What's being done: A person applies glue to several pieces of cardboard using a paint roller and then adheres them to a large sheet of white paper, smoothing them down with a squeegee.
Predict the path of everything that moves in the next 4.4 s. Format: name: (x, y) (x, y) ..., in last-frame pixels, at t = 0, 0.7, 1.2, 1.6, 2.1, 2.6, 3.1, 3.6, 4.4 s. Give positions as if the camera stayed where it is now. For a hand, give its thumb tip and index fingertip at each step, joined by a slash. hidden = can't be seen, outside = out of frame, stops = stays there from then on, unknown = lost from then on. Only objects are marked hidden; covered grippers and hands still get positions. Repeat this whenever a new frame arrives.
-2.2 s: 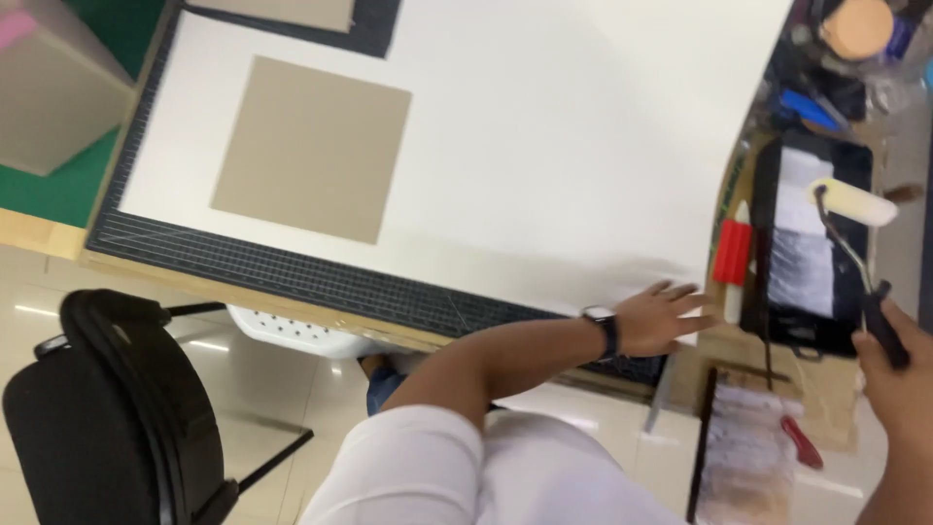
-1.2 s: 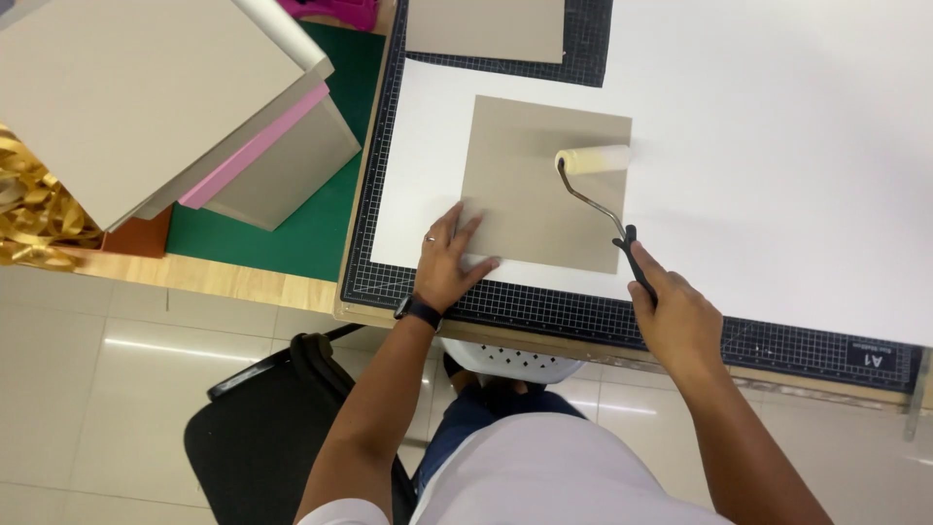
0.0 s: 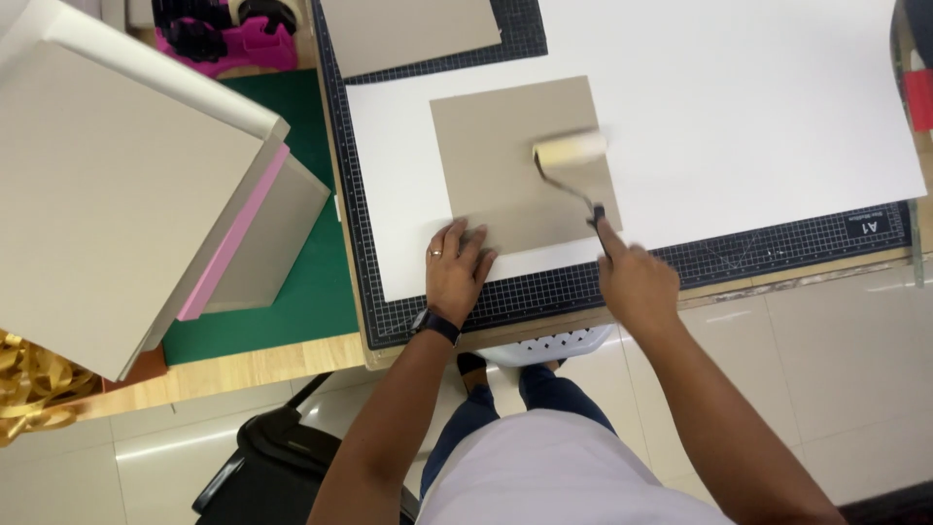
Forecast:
paint roller with black handle: (569, 188) (560, 132) (565, 165) (553, 253) (526, 256) (496, 229) (470, 208) (459, 195) (456, 209)
left hand: (495, 253)/(484, 229) (497, 254)/(485, 231) (496, 254)/(483, 232) (496, 254)/(484, 232) (493, 254)/(483, 234) (483, 255)/(478, 242) (482, 255)/(478, 248) (473, 259)/(470, 257) (436, 260)/(430, 240)
right hand: (603, 261)/(601, 227) (586, 197)/(588, 167) (593, 229)/(596, 199) (596, 332)/(591, 293) (568, 339)/(562, 295) (530, 306)/(527, 264) (504, 283)/(501, 242) (486, 267)/(485, 229) (491, 277)/(489, 241)

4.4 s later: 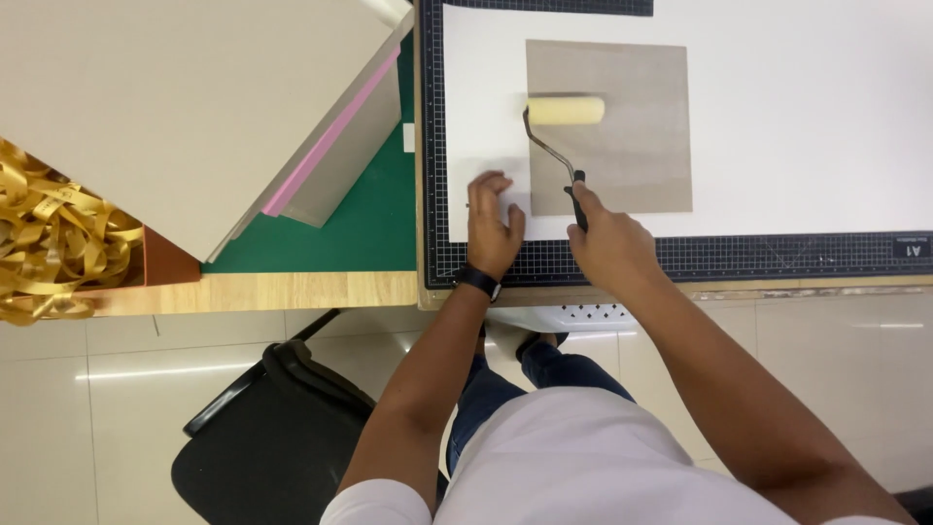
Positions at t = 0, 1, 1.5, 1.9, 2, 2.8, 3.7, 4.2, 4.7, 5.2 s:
paint roller with black handle: (553, 152) (634, 216) (702, 207) (709, 202) (749, 202) (751, 199) (606, 57) (662, 56) (767, 75) (686, 106)
left hand: (507, 206)/(510, 183) (483, 211)/(499, 178) (494, 210)/(507, 172) (491, 208)/(506, 175) (494, 209)/(508, 176) (495, 205)/(511, 179) (497, 194)/(520, 171) (497, 194)/(520, 173) (506, 190)/(526, 176) (507, 197)/(527, 179)
right hand: (577, 228)/(578, 192) (730, 235)/(693, 211) (802, 202)/(756, 189) (804, 197)/(760, 186) (855, 196)/(813, 188) (849, 196)/(806, 186) (686, 39)/(653, 34) (750, 38)/(717, 29) (863, 77)/(834, 62) (709, 174)/(702, 145)

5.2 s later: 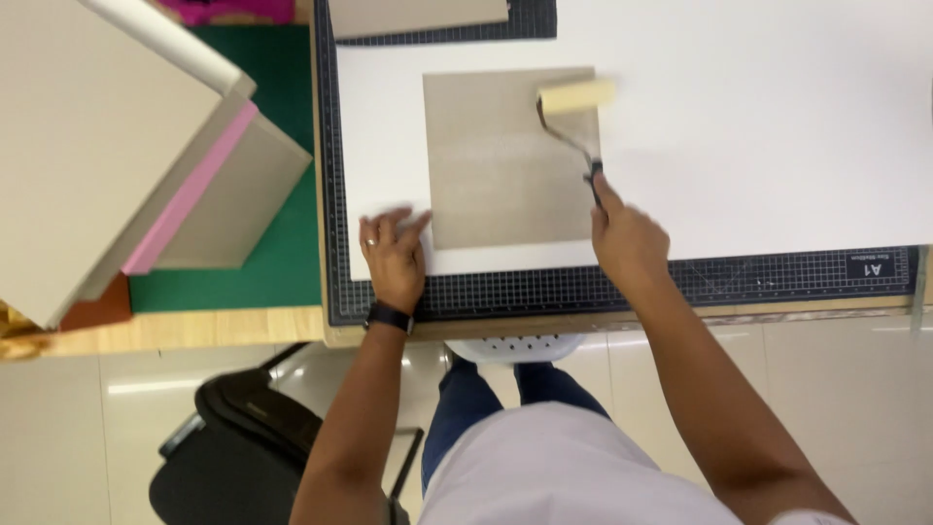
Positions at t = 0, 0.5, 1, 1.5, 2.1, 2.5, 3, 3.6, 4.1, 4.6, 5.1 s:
paint roller with black handle: (570, 141) (558, 157) (507, 246) (421, 153) (427, 266) (484, 128) (513, 264) (557, 239) (652, 242) (554, 217) (767, 138)
left hand: (411, 235)/(429, 217) (414, 235)/(430, 215) (416, 237)/(427, 217) (417, 237)/(427, 215) (397, 235)/(399, 209) (403, 236)/(407, 205) (408, 240)/(413, 209) (407, 240)/(415, 209) (399, 244)/(411, 209) (400, 238)/(399, 197) (391, 239)/(380, 201)
right hand: (596, 211)/(595, 179) (575, 230)/(581, 201) (549, 337)/(551, 294) (443, 223)/(450, 187) (457, 344)/(464, 303) (501, 204)/(509, 171) (543, 351)/(548, 312) (568, 320)/(578, 283) (751, 275)/(722, 239) (636, 213)/(605, 201) (836, 221)/(846, 187)

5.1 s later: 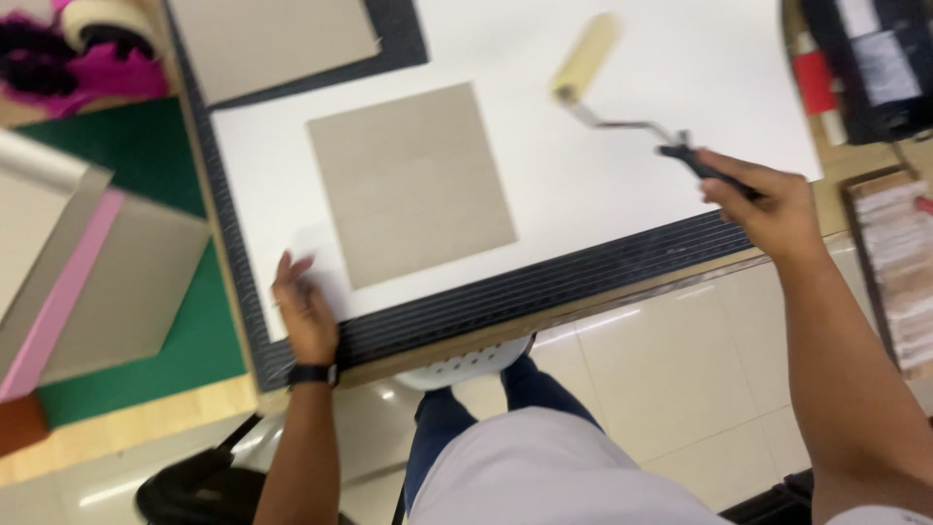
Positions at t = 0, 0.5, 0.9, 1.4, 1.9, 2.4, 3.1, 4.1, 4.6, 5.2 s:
paint roller with black handle: (630, 124) (931, 87) (883, 106) hidden hidden hidden hidden hidden hidden hidden
square grey-brown cardboard piece: (413, 184) (413, 184) (413, 184) (420, 188) (415, 190) (422, 185) (395, 7) (365, 18) (417, 202) outside
left hand: (308, 292)/(286, 258) (318, 281)/(311, 251) (313, 287)/(316, 257) (337, 265)/(335, 246) (330, 259)/(336, 246) (308, 256)/(313, 224) (248, 127)/(202, 60) (212, 92)/(191, 19) (319, 226)/(320, 200) (530, 26)/(532, 28)
right hand: (705, 188)/(707, 155) outside (914, 155)/(918, 174) (515, 199)/(513, 178) (508, 191)/(501, 179) (524, 163)/(520, 148) (513, 3)/(522, 13) (499, 5)/outside (491, 178)/(495, 164) (506, 121)/(512, 119)

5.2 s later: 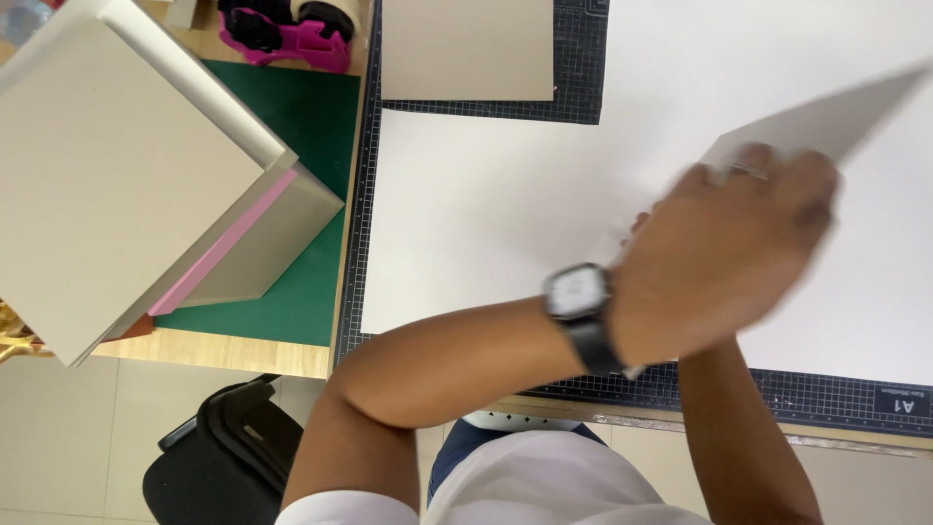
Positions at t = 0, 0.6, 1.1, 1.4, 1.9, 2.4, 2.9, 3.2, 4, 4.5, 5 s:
square grey-brown cardboard piece: (809, 134) (756, 280) (783, 286) (813, 238) (648, 212) (540, 246) (540, 236) stops
left hand: (812, 208)/(805, 203) (552, 203)/(551, 150) (595, 168)/(593, 163) (812, 393)/(865, 319) (561, 282)/(590, 228) (449, 264)/(447, 240) (448, 250)/(448, 228) stops
right hand: (674, 222)/(677, 218) (664, 212)/(667, 202) (688, 235)/(692, 222) (700, 228)/(705, 211) (679, 247)/(704, 225) (620, 256)/(634, 231) (612, 248)/(630, 223) stops

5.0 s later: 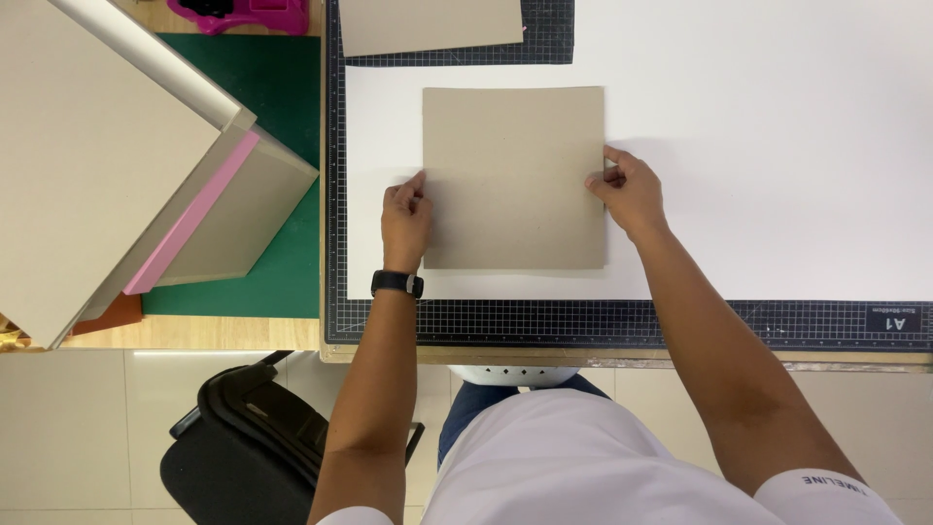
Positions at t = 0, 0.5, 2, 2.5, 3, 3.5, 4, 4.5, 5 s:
left hand: (422, 204)/(422, 178) (423, 204)/(422, 177) (429, 207)/(412, 165) (539, 145)/(525, 100) (505, 137)/(466, 92) (505, 242)/(482, 190) (518, 264)/(508, 215) (576, 328)/(564, 265) (572, 332)/(562, 269)
right hand: (591, 184)/(606, 155) (590, 187)/(606, 155) (590, 190)/(614, 149) (544, 143)/(555, 102) (541, 144)/(584, 96) (535, 187)/(572, 132) (606, 257)/(648, 209) (755, 288)/(756, 292) (725, 233)/(767, 200)

